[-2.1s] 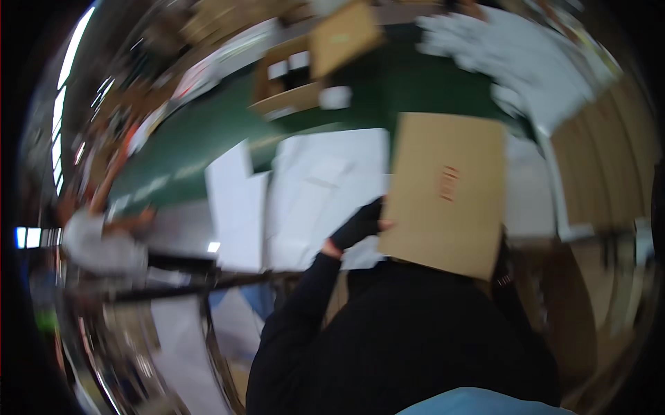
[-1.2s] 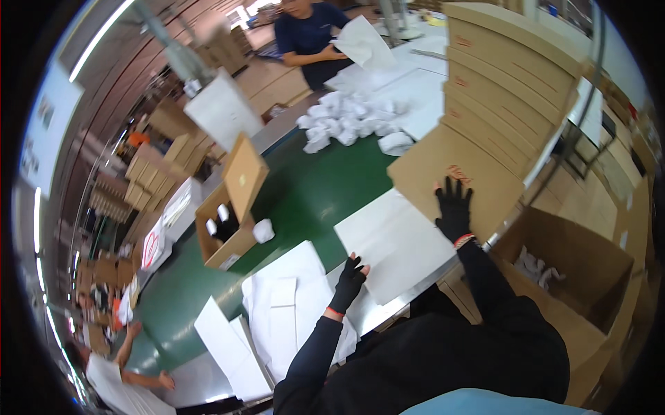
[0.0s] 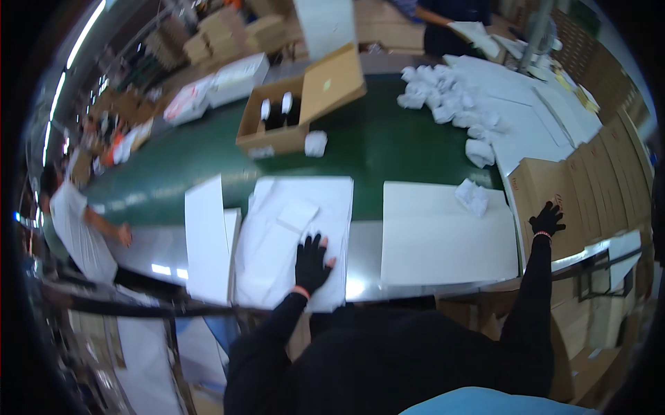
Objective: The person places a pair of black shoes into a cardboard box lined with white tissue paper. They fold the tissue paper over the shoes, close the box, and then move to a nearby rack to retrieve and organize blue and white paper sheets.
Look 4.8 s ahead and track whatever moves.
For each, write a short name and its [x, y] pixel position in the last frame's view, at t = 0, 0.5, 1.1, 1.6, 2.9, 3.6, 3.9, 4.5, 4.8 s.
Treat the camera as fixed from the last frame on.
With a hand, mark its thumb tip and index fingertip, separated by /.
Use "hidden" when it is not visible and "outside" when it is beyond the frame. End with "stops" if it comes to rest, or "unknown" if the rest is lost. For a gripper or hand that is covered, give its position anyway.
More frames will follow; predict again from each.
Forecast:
open cardboard shoe box with hinged lid: [296, 106] [296, 106] [296, 106] [296, 106] [311, 102] [436, 213] [439, 227] [446, 234] [437, 235]
black ankle boot: [291, 110] [291, 110] [291, 110] [291, 110] [303, 107] [416, 218] [416, 235] [417, 224] [403, 233]
black ankle boot: [270, 114] [270, 114] [270, 114] [270, 114] [280, 116] [378, 220] [386, 235] [386, 226] [373, 224]
right hand: [530, 217]/[549, 195] [447, 252]/[473, 235] [464, 215]/[479, 190] [448, 239]/[461, 216] [446, 243]/[460, 221] [481, 239]/[485, 230] [561, 280]/[564, 273] [409, 281]/[417, 247] [406, 295]/[415, 268]

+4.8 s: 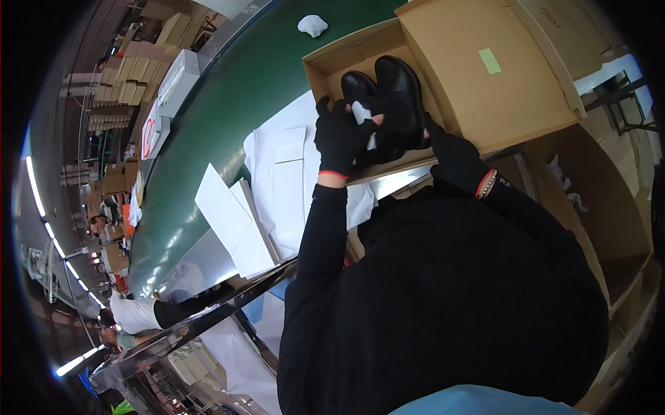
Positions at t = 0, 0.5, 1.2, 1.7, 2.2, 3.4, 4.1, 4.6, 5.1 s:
open cardboard shoe box with hinged lid: [431, 88] [434, 85] [427, 83] [421, 88] [412, 91] [241, 163] stops
black ankle boot: [399, 104] [266, 105] [183, 263] stops
black ankle boot: [362, 109] [269, 121] [214, 235] stops
long translucent tissue paper sheet: hidden hidden [253, 392] [253, 392] [255, 396] [276, 245] [316, 224] [338, 247] [309, 229]
left hand: [385, 121]/[351, 107] [272, 146]/[243, 140] [220, 260]/[230, 257] [215, 336]/[217, 340] [224, 364]/[222, 367] [349, 199]/[355, 167] [284, 211]/[260, 194] [244, 258]/[223, 250] [241, 257]/[220, 245]
right hand: [433, 166]/[427, 132] [436, 160]/[437, 153] [444, 163]/[442, 148] [443, 162]/[442, 146] [438, 167]/[436, 144] [392, 187]/[378, 161] [498, 188]/[461, 195] [430, 220]/[423, 208] [470, 210]/[430, 163]

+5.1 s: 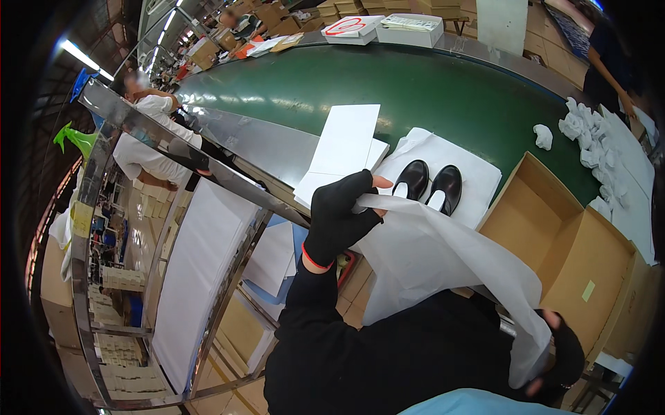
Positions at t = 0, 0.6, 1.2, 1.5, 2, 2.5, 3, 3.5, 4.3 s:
long translucent tissue paper sheet: [447, 259] [478, 283] [476, 273] [479, 262] [485, 267] [487, 272] [492, 271] [488, 267] [457, 259]
left hand: [376, 211]/[381, 186] [405, 234]/[403, 187] [381, 213]/[397, 193] [378, 209]/[390, 193] [383, 206]/[382, 194] [383, 184]/[385, 183] [382, 186]/[383, 188] [385, 187]/[383, 190] [379, 185]/[377, 187]
right hand: [545, 349]/[548, 309] [594, 318]/[598, 295] [616, 325]/[634, 316] [619, 319]/[637, 307] [617, 316]/[634, 299] [621, 312]/[637, 293] [616, 316]/[631, 295] [610, 322]/[624, 295] [591, 319]/[603, 297]

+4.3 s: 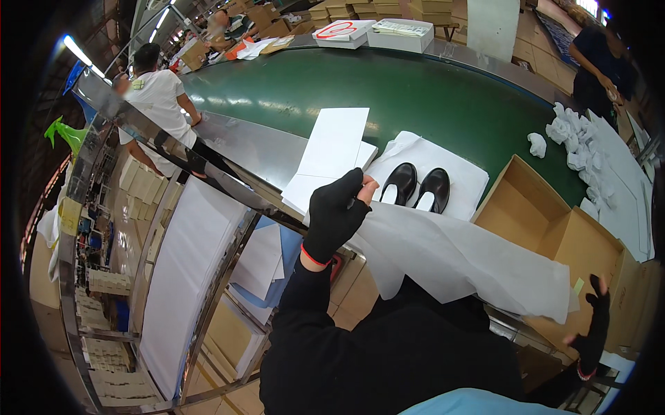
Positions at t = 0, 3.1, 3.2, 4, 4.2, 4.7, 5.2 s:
long translucent tissue paper sheet: [452, 257] [526, 245] [526, 245] [523, 248] [520, 245] [514, 251] [526, 270]
left hand: [373, 185]/[370, 188] [476, 226]/[480, 199] [474, 229]/[478, 203] [464, 257]/[472, 229] [471, 263]/[480, 234] [476, 264]/[478, 238] [480, 264]/[489, 235]
right hand: [582, 314]/[593, 292] [643, 240]/[652, 231] [634, 235]/[643, 224] [539, 181]/[544, 172] [521, 176]/[527, 174] [521, 246]/[535, 197] [503, 263]/[520, 222]

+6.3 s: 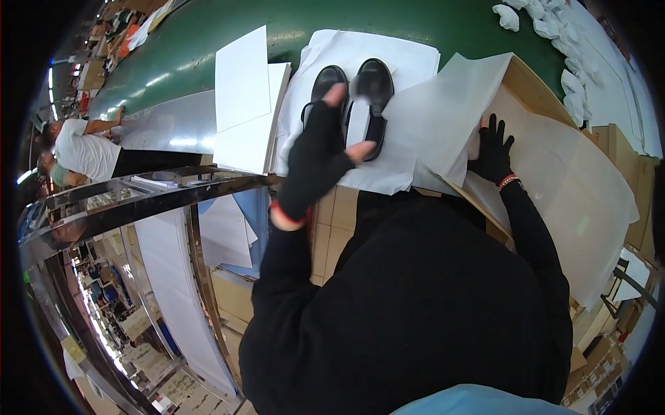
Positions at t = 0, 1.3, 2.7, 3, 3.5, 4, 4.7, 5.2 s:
black ankle boot: [368, 109] [448, 140] [506, 114] [506, 114] [506, 114] [506, 114] [500, 116] [493, 115]
long translucent tissue paper sheet: [519, 171] [567, 179] [567, 179] [567, 179] [567, 179] [567, 179] [567, 179] [573, 196]
crumpled white paper wad: hidden hidden [562, 100] [574, 94] [527, 142] [479, 193] [478, 185] [466, 176]
left hand: [371, 155]/[344, 95] [393, 55]/[418, 74] [440, 182]/[443, 147] [456, 178]/[455, 138] [509, 206]/[538, 189] [499, 183]/[499, 165] [465, 178]/[485, 170] [464, 155]/[472, 131]
right hand: [463, 161]/[486, 117] [485, 148]/[471, 121] [563, 115]/[571, 97] [575, 89]/[582, 79] [538, 143]/[543, 134] [475, 199]/[486, 175] [511, 157]/[516, 121] [494, 136]/[507, 101]

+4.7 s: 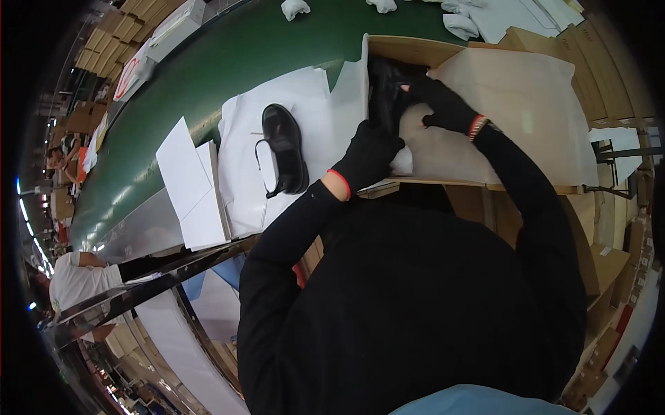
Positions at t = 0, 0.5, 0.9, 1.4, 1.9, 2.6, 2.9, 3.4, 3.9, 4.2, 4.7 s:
long translucent tissue paper sheet: [483, 114] [486, 100] [465, 112] [490, 106] [451, 118] [518, 111] stops
crumpled white paper wad: [401, 161] [386, 160] [386, 160] hidden hidden hidden hidden hidden hidden hidden hidden
stiff white card sheet: [183, 168] [183, 168] [183, 168] [183, 168] [183, 168] [182, 169] [329, 122] [401, 116] [417, 120] [423, 122] [423, 119]
left hand: [386, 162]/[400, 145] [374, 143]/[369, 119] [330, 132]/[320, 123] [439, 189]/[441, 148] [358, 157]/[360, 143] [198, 181]/[194, 175] [393, 208]/[391, 172] [376, 119]/[354, 88] [411, 113]/[384, 75] [418, 120]/[388, 80] [276, 164]/[255, 143]
right hand: [424, 120]/[406, 86] [404, 112]/[394, 76] [414, 91]/[421, 53] [430, 127]/[417, 78] [461, 140]/[445, 88] [412, 159]/[398, 110] [391, 115]/[385, 61] [477, 119]/[492, 78] [539, 131]/[558, 114] [531, 138]/[551, 129] [537, 135]/[555, 127]

